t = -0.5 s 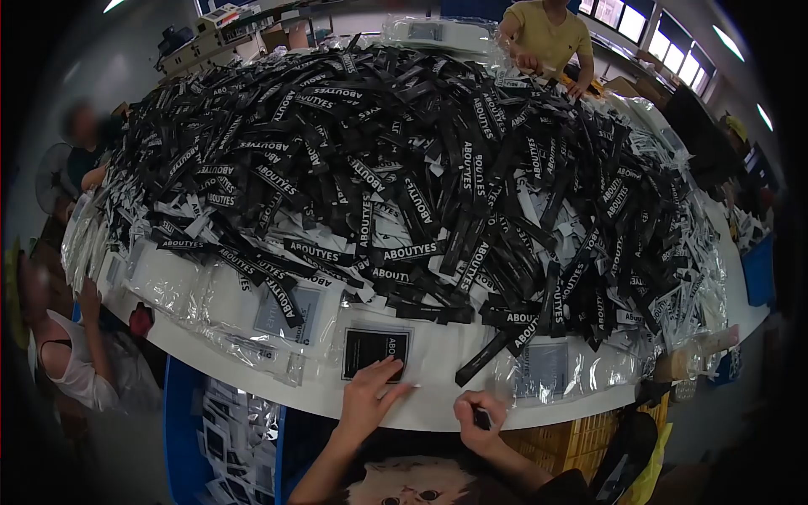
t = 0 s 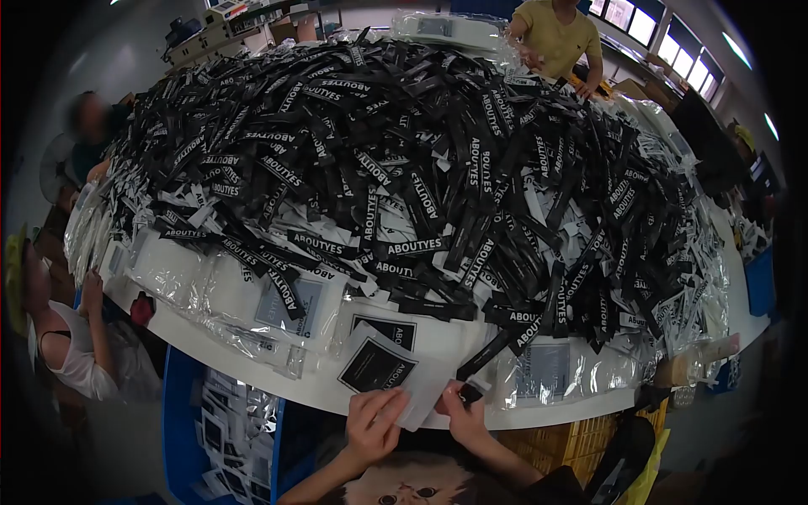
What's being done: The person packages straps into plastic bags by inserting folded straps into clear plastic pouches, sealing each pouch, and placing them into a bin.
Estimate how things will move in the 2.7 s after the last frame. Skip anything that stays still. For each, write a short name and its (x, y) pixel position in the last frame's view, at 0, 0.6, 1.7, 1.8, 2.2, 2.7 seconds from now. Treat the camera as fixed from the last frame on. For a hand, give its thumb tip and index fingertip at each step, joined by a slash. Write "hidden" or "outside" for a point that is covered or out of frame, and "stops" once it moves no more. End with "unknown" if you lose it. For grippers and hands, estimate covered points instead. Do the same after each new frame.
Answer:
clear plastic pouch with black label: (391, 375) (374, 385) (381, 410) (383, 411) (380, 413) (386, 431)
black and white ABOUTYES strap bundle: (470, 395) (404, 404) (478, 391) (486, 395) (462, 389) (433, 390)
left hand: (392, 419)/(400, 395) (392, 409)/(389, 393) (421, 428)/(401, 376) (424, 425)/(401, 373) (423, 422)/(395, 371) (384, 392)/(385, 388)
right hand: (440, 393)/(438, 403) (408, 415)/(409, 381) (471, 388)/(468, 371) (484, 390)/(478, 373) (468, 382)/(445, 372) (449, 376)/(450, 358)

